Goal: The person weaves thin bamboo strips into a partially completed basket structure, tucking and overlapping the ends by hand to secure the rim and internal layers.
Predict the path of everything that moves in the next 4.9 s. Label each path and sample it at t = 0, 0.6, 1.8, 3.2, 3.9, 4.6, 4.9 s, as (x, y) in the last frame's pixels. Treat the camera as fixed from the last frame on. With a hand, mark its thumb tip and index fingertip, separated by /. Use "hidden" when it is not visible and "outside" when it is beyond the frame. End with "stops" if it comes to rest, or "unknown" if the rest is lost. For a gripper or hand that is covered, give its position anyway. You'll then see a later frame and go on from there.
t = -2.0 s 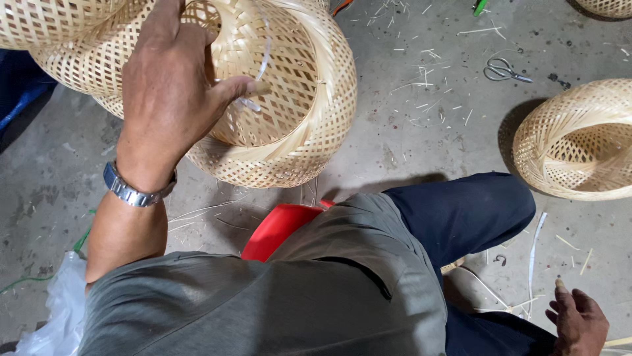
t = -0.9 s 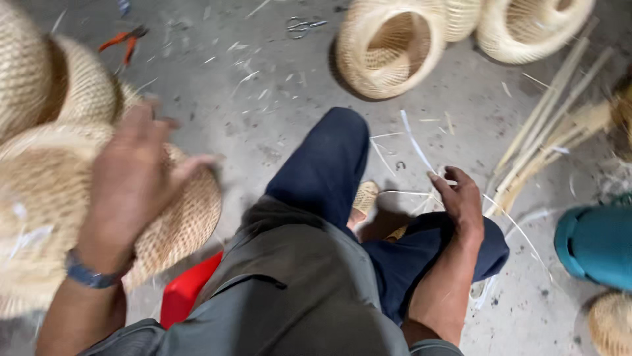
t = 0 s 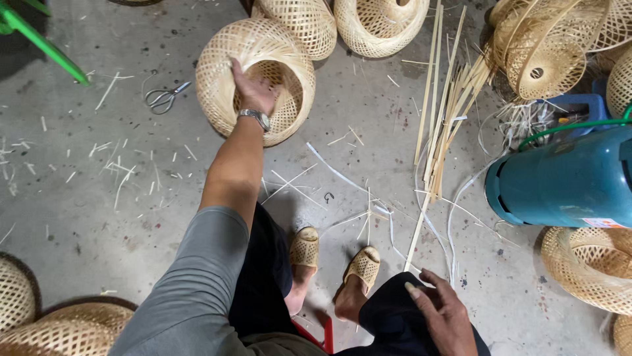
woven bamboo basket with unfinished rim: (256, 81) (256, 109) (433, 203) (631, 295) outside (590, 326) (527, 292)
left hand: (230, 58)/(247, 72) (231, 86)/(247, 87) (416, 234)/(439, 229) outside outside outside/(464, 275) (436, 342)/(413, 234)
right hand: (414, 292)/(423, 274) (391, 285)/(401, 262) outside/(551, 303) outside outside outside outside

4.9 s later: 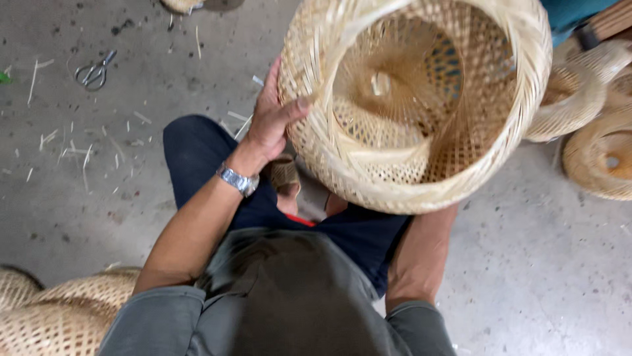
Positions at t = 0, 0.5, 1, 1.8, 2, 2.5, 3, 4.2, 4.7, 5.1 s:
woven bamboo basket with unfinished rim: (413, 94) (359, 96) (358, 83) (359, 74) (361, 78) (336, 118) (321, 135) (346, 137) (340, 144) (347, 103)
left hand: (304, 106)/(285, 56) (281, 100)/(271, 63) (270, 114)/(261, 63) (269, 117)/(254, 53) (271, 117)/(257, 60) (242, 114)/(219, 67) (262, 117)/(239, 33) (257, 46)/(274, 71) (255, 93)/(278, 103) (254, 79)/(274, 79)
right hand: (505, 128)/(481, 76) (489, 115)/(447, 89) (443, 119)/(455, 84) (432, 135)/(452, 82) (436, 135)/(452, 81) (432, 135)/(418, 98) (416, 134)/(401, 88) (440, 75)/(423, 84) (468, 157)/(442, 132) (455, 82)/(431, 67)

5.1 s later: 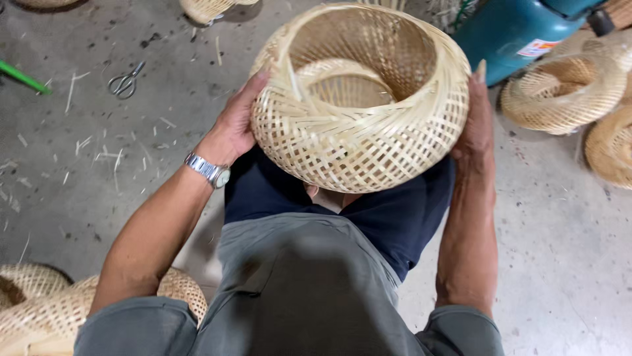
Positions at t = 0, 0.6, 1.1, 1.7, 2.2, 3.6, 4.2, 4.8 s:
woven bamboo basket with unfinished rim: (360, 97) (352, 81) (343, 47) (344, 43) (342, 51) (326, 38) (323, 50) (329, 51)
left hand: (265, 74)/(285, 74) (268, 92)/(245, 61) (275, 114)/(228, 59) (299, 136)/(228, 81) (296, 128)/(229, 86) (291, 145)/(213, 92) (285, 123)/(216, 90) (290, 121)/(222, 86)
right hand: (475, 71)/(448, 56) (415, 140)/(458, 107) (420, 134)/(454, 91) (392, 122)/(436, 93) (386, 127)/(440, 106) (389, 120)/(417, 95) (371, 117)/(404, 100) (368, 113)/(407, 106)

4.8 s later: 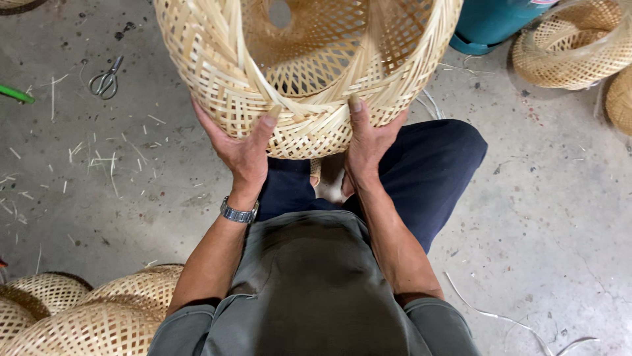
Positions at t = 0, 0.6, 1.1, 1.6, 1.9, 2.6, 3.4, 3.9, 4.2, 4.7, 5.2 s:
woven bamboo basket with unfinished rim: (306, 38) (307, 34) (287, 36) (296, 37) (304, 41) (312, 41) (306, 50) (300, 60) (299, 67) (301, 72) (300, 76)
left hand: (272, 117)/(198, 87) (267, 115)/(199, 80) (229, 107)/(184, 62) (239, 111)/(181, 53) (240, 122)/(190, 57) (244, 78)/(166, 5) (236, 22)/outside (278, 26)/outside (274, 34)/outside (271, 34)/outside (279, 42)/outside
right hand: (355, 100)/(398, 87) (357, 102)/(396, 87) (423, 78)/(440, 49) (382, 82)/(410, 45) (387, 89)/(412, 50) (389, 105)/(413, 61) (376, 99)/(407, 52) (372, 105)/(404, 47) (369, 106)/(405, 46) (406, 82)/outside (362, 50)/outside

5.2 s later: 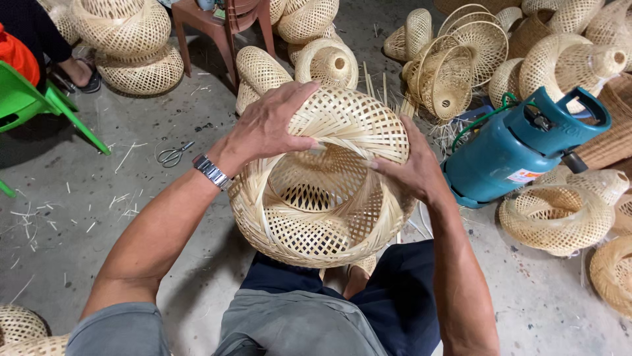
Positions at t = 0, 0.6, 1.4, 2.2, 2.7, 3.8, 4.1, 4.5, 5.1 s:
woven bamboo basket with unfinished rim: (322, 175) (326, 178) (323, 175) (334, 147) (343, 143) (333, 152) (340, 155) (338, 155) (353, 146)
left hand: (314, 150)/(314, 81) (314, 149)/(315, 83) (309, 143)/(307, 77) (295, 120)/(268, 62) (296, 126)/(260, 91) (279, 166)/(250, 141) (298, 186)/(240, 144) (299, 185)/(240, 148) (309, 196)/(244, 151)
right hand: (370, 169)/(408, 116) (383, 194)/(424, 145) (378, 213)/(425, 177) (382, 202)/(420, 170) (389, 215)/(425, 187) (371, 210)/(414, 190) (381, 204)/(417, 190) (372, 206)/(421, 194) (377, 209)/(427, 191)

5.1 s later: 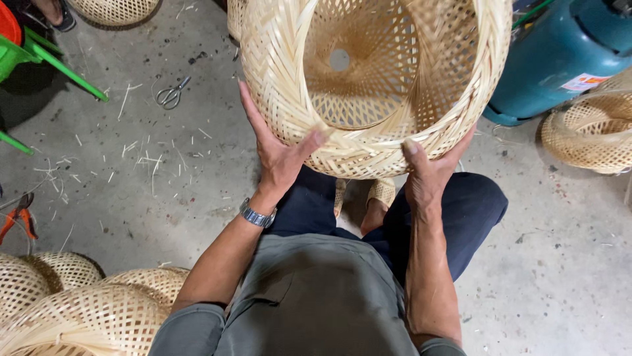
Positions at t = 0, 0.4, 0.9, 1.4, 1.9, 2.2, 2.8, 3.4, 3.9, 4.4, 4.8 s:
woven bamboo basket with unfinished rim: (375, 64) (358, 64) (327, 78) (325, 80) (307, 79) (299, 81) (308, 92) (312, 95) (307, 94) (283, 84) (282, 83)
left hand: (325, 136)/(239, 87) (288, 103)/(235, 59) (261, 116)/(214, 74) (329, 131)/(334, 98) (365, 134)/(386, 108) (357, 141)/(374, 103) (340, 155)/(362, 103) (341, 160)/(364, 109) (341, 148)/(360, 94) (357, 137)/(355, 87) (355, 136)/(351, 84)
right hand: (409, 144)/(470, 114) (397, 154)/(464, 115) (390, 158)/(432, 113) (362, 166)/(436, 124) (380, 155)/(435, 115) (369, 168)/(411, 135) (364, 191)/(387, 138) (367, 196)/(386, 149) (367, 178)/(386, 141) (361, 177)/(376, 148) (359, 170)/(375, 151)

